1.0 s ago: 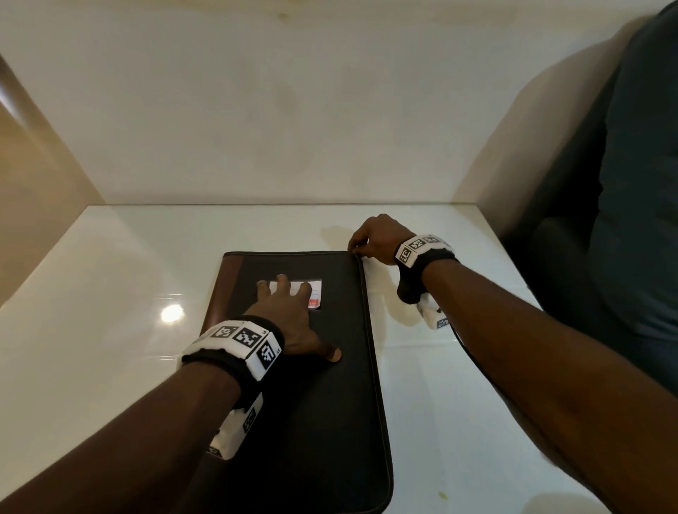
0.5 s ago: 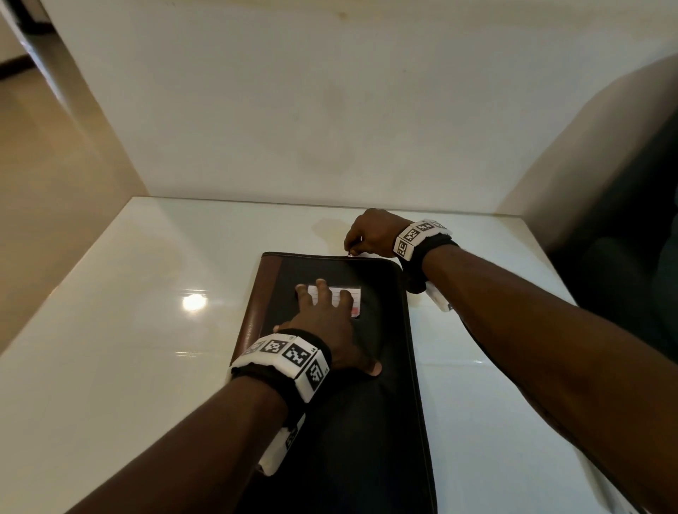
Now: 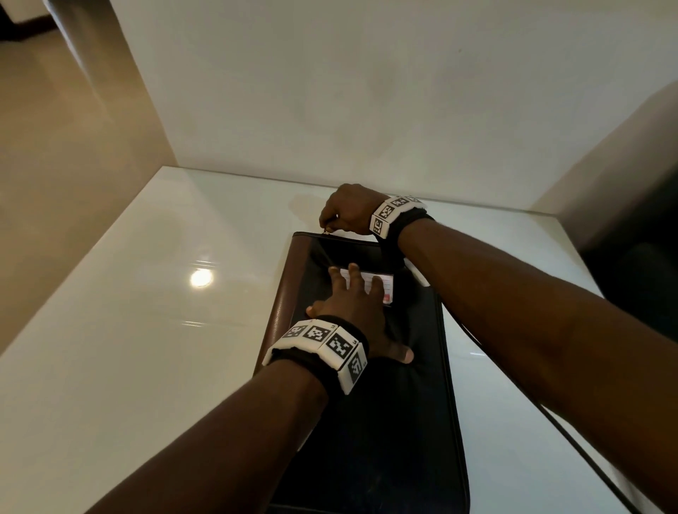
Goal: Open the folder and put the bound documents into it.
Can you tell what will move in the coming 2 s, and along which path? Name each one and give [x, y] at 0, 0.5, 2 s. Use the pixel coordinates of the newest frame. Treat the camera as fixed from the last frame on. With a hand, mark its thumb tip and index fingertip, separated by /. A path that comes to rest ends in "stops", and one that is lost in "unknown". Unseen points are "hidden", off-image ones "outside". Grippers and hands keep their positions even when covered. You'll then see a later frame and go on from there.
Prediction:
black zip folder with brown spine: [362, 355] [366, 358] [254, 331]
left hand: [409, 358]/[377, 277] [407, 358]/[375, 277] [183, 354]/[178, 302]
right hand: [329, 227]/[327, 229] [310, 224]/[307, 219] [328, 335]/[340, 329]

